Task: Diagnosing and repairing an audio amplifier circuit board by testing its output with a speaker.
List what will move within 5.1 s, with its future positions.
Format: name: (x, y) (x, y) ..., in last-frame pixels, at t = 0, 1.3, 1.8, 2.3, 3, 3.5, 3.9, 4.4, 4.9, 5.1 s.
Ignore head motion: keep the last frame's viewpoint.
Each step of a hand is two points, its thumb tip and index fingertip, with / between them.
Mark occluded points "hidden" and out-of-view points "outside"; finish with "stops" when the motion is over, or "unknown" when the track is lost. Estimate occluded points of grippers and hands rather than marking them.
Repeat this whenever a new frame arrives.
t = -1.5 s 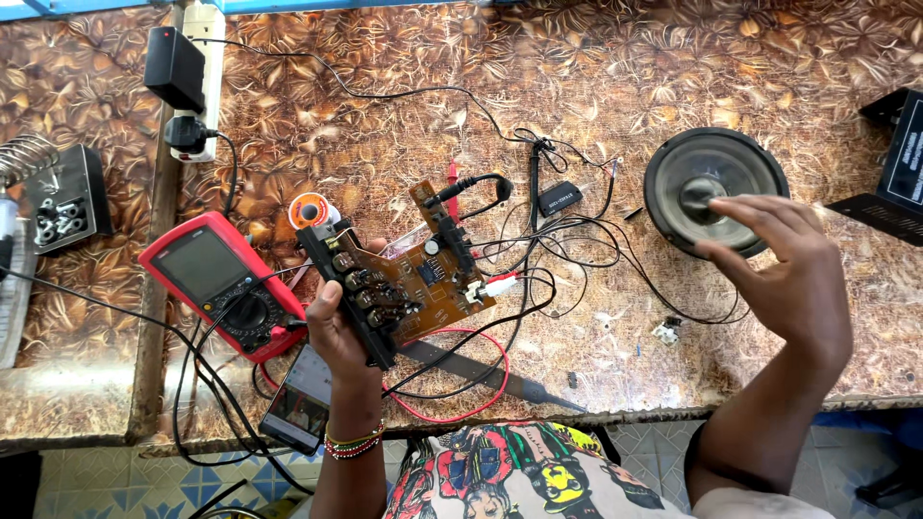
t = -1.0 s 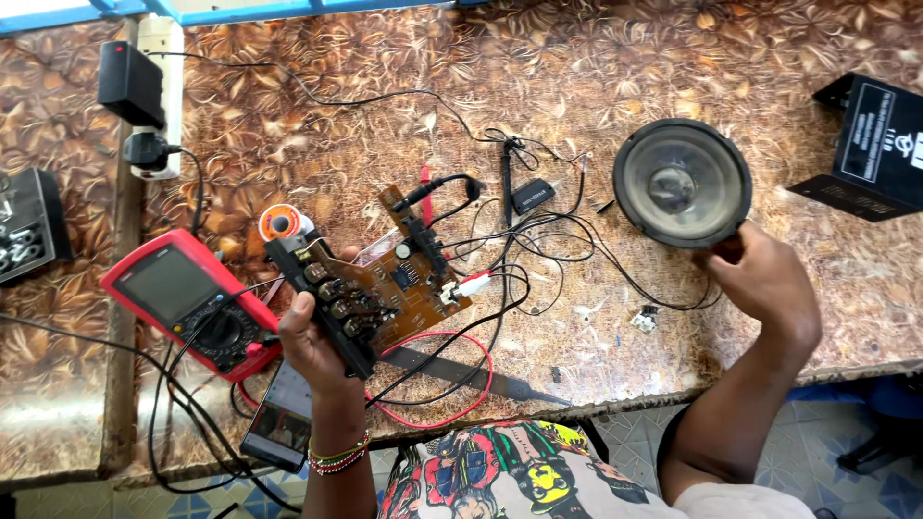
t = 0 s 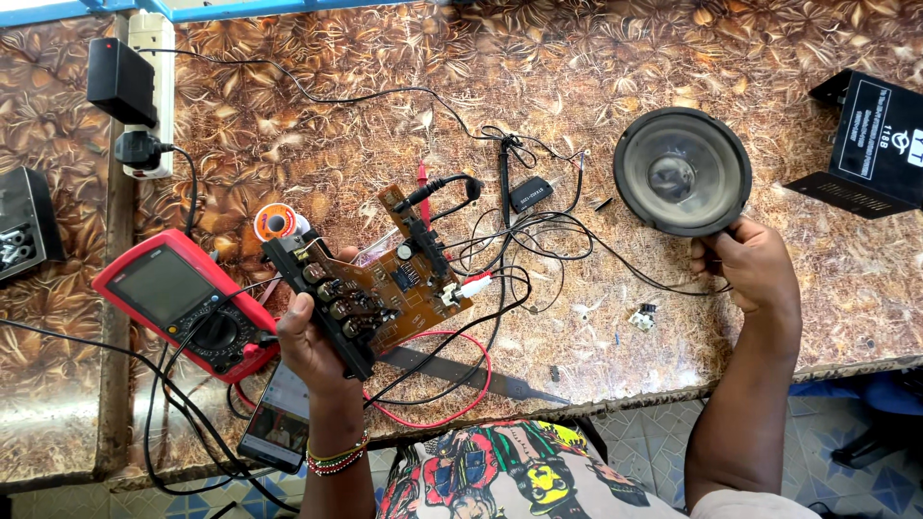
brown amplifier circuit board with black knob panel: (375, 288) (382, 293) (455, 268) (469, 271) (473, 267) (474, 268) (473, 269) (469, 276) (474, 271) (475, 270)
left hand: (302, 302)/(330, 253) (317, 297)/(331, 262) (389, 278)/(387, 244) (387, 273)/(388, 246) (395, 266)/(390, 254) (394, 269)/(391, 260) (384, 264)/(394, 271) (373, 275)/(395, 295) (389, 272)/(398, 273) (397, 274)/(397, 270)
right hand: (702, 227)/(699, 237) (756, 236)/(769, 230) (512, 305)/(491, 310) (517, 302)/(501, 308) (521, 298)/(507, 302) stops

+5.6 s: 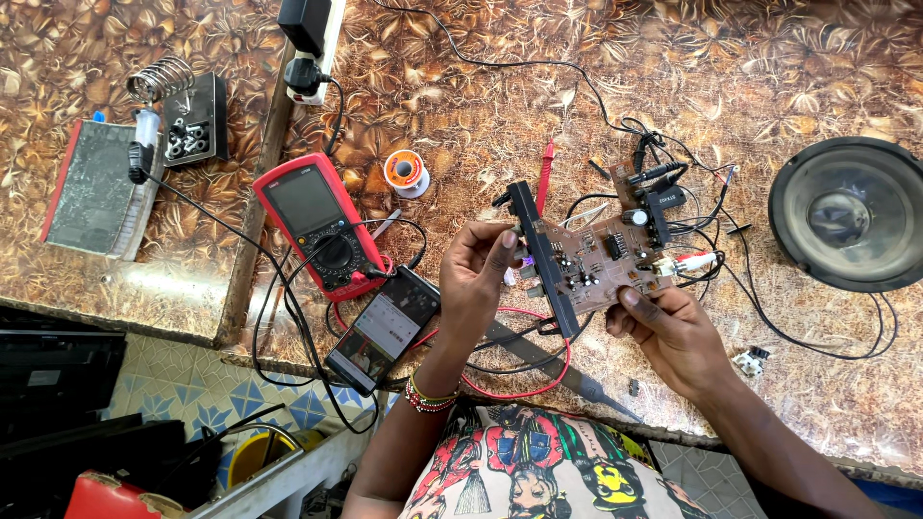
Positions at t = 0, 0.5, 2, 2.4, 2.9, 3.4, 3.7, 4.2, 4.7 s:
brown amplifier circuit board with black knob panel: (591, 255) (613, 243) (603, 247) (603, 247) (598, 251) (595, 253) (598, 253) stops
left hand: (512, 236)/(513, 231) (555, 275)/(543, 289) (527, 249)/(535, 277) (529, 246)/(534, 270) (525, 243)/(536, 240) (520, 243)/(530, 239) (524, 242)/(530, 246) (532, 246)/(531, 238) (525, 243)/(529, 245)

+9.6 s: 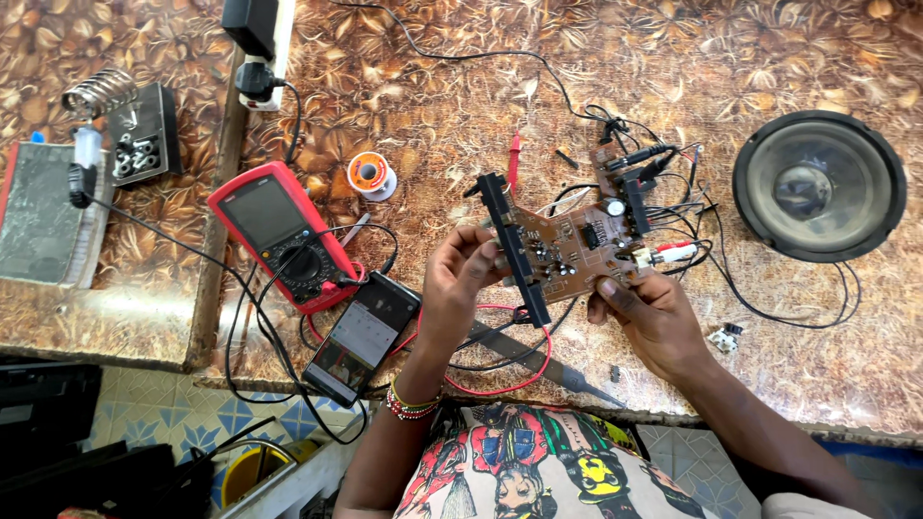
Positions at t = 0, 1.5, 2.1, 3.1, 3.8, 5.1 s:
right hand: (608, 288)/(594, 288) (607, 288)/(594, 287) (611, 290)/(594, 285) (608, 286)/(592, 287) (610, 286)/(592, 282) (609, 289)/(603, 311)

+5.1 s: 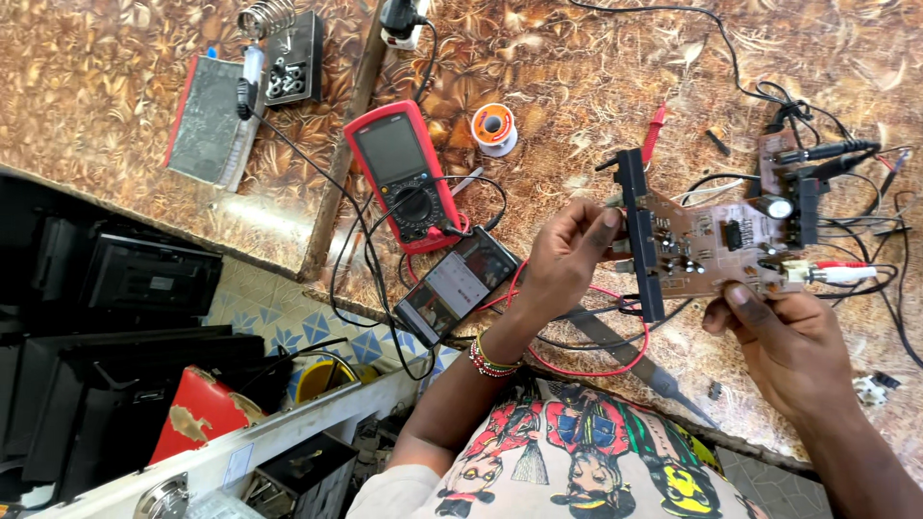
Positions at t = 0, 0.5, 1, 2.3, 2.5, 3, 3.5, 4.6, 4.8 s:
left hand: (615, 221)/(616, 232) (623, 235)/(614, 217) (620, 229)/(618, 223) (613, 220)/(623, 236) (616, 218)/(629, 224) (610, 218)/(617, 226) (609, 222)/(612, 240) (627, 234)/(626, 214) (626, 232)/(625, 215)
right hand: (736, 297)/(722, 319) (737, 296)/(722, 313) (739, 298)/(720, 308) (738, 296)/(721, 319) (738, 297)/(728, 325) (736, 298)/(715, 294) stops

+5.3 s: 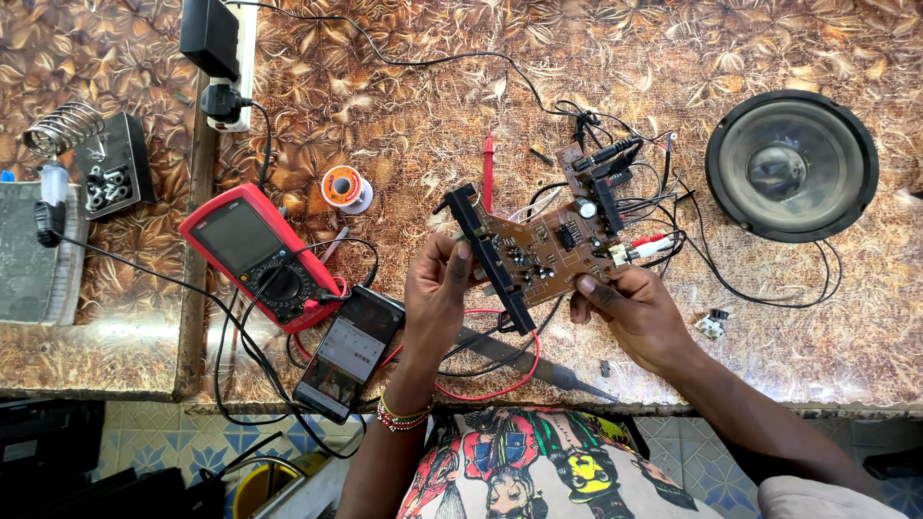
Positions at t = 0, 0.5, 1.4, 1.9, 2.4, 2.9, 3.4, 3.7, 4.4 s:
brown amplifier circuit board with black knob panel: (544, 249) (545, 247) (572, 232) (573, 226) (560, 237) stops
left hand: (461, 249)/(468, 260) (466, 252)/(469, 255) (423, 242)/(462, 243) (474, 262)/(475, 251) (492, 266)/(489, 260) (498, 270)/(487, 257) (489, 257)/(493, 261) (485, 257)/(492, 266) (497, 270)/(486, 254)
right hand: (587, 284)/(572, 290) (589, 284)/(574, 290) (617, 268)/(611, 271) (618, 269)/(613, 278) (605, 274)/(594, 282) (607, 274)/(591, 275) (609, 278)/(591, 272) (604, 279)/(586, 273) (602, 280)/(585, 289)

